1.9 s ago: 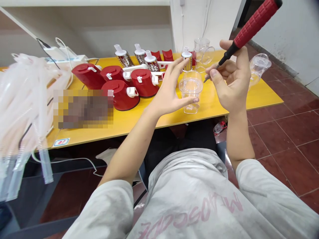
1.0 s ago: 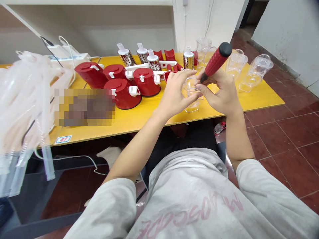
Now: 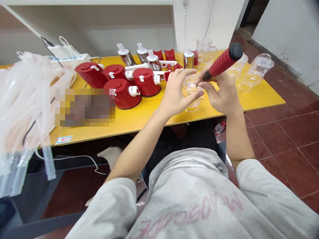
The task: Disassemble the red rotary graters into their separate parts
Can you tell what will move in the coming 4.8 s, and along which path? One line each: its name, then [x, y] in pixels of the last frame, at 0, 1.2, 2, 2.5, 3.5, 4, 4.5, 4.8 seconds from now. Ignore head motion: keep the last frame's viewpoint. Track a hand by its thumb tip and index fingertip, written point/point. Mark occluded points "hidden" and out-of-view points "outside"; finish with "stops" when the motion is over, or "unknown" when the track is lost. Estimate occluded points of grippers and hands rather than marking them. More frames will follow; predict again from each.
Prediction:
red-handled screwdriver: [217, 68] [240, 41] [244, 39] [242, 40] [266, 46] [267, 44] [221, 68] [209, 59]
clear plastic grater body: [192, 94] [190, 91] [190, 91] [190, 91] [198, 78] [193, 65] [186, 58] [186, 58]
small clear plastic cover: [192, 84] [131, 113] [120, 115] [126, 116] stops
left hand: [204, 96]/[198, 72] [137, 118]/[130, 106] [120, 112]/[123, 113] [119, 112]/[117, 111] [205, 91]/[195, 72] [205, 66]/[197, 51] [195, 105]/[194, 91] [188, 118]/[188, 119]
right hand: [200, 87]/[194, 77] [211, 87]/[217, 49] [213, 81]/[223, 47] [216, 83]/[224, 47] [238, 63]/[240, 69] [237, 60]/[243, 66] [215, 56]/[209, 71] [200, 49]/[200, 57]

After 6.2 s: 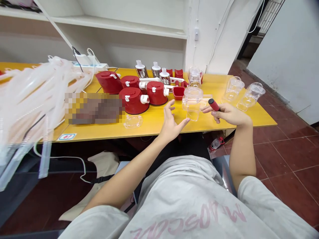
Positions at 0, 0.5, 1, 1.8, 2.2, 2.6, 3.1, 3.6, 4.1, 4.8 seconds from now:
red-handled screwdriver: [215, 107] [222, 101] [235, 88] [226, 87] [220, 75] [205, 67] stops
clear plastic grater body: [193, 102] [187, 103] [187, 105] stops
left hand: [189, 119]/[174, 101] [186, 115]/[175, 97] [184, 114]/[177, 99] [185, 115]/[178, 101] stops
right hand: [208, 114]/[203, 115] [213, 107]/[209, 105] [240, 77]/[235, 79] [232, 81]/[237, 77] [223, 72]/[229, 64] [199, 67]/[211, 44] [197, 63]/[197, 44] [190, 54]/[196, 47] [192, 56]/[197, 45] [195, 73]/[199, 54]

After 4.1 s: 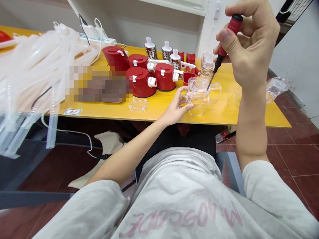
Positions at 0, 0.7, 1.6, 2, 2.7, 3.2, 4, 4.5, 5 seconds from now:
red-handled screwdriver: [225, 45] [225, 48] [227, 45] [233, 51] [231, 49] [228, 48] [226, 47] stops
right hand: [218, 28]/[226, 14] [216, 54]/[222, 32] [222, 56]/[239, 9] [223, 52]/[249, 19] [228, 52]/[247, 13] [245, 24]/[236, 8] [241, 30]/[239, 4] [239, 33]/[237, 3] [238, 39]/[241, 1]

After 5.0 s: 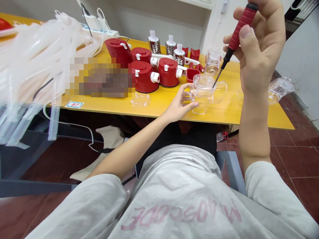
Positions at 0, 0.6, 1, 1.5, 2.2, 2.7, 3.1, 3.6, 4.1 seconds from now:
red-handled screwdriver: [234, 42] [237, 41] [237, 41] [236, 41] [233, 40] [232, 41] [246, 47] [252, 53] [243, 45]
right hand: [249, 35]/outside [243, 45]/outside [238, 46]/[254, 1] [245, 44]/outside [240, 53]/outside [214, 74]/[225, 53] [216, 84]/[222, 66] [219, 87]/[220, 67] [218, 81]/[218, 64]

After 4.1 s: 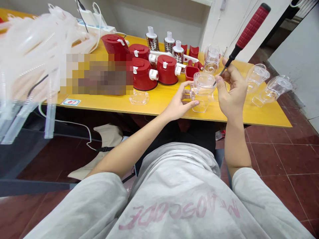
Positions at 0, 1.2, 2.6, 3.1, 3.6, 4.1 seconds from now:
right hand: [218, 78]/[218, 62] [220, 79]/[219, 62] [220, 79]/[216, 67] [220, 79]/[216, 67] [220, 78]/[218, 62] [217, 77]/[222, 55]

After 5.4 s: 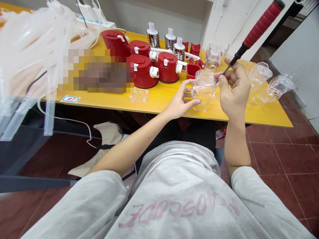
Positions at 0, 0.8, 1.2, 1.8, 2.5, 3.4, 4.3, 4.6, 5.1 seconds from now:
red-handled screwdriver: [250, 40] [248, 39] [246, 39] [248, 39] [264, 38] [276, 35] [282, 34] [267, 39] [247, 54]
left hand: [200, 103]/[195, 82] [200, 103]/[195, 82] [200, 103]/[195, 82] [200, 103]/[195, 82] [200, 101]/[188, 73] [198, 88]/[189, 87] [197, 65]/[197, 58] [204, 98]/[199, 71] [204, 105]/[197, 73]
right hand: [222, 75]/[223, 57] [220, 75]/[221, 59] [220, 75]/[223, 54] [222, 76]/[224, 53] [224, 79]/[234, 45] [227, 85]/[238, 46] [238, 78]/[247, 46] [227, 77]/[232, 53] [211, 82]/[210, 69]

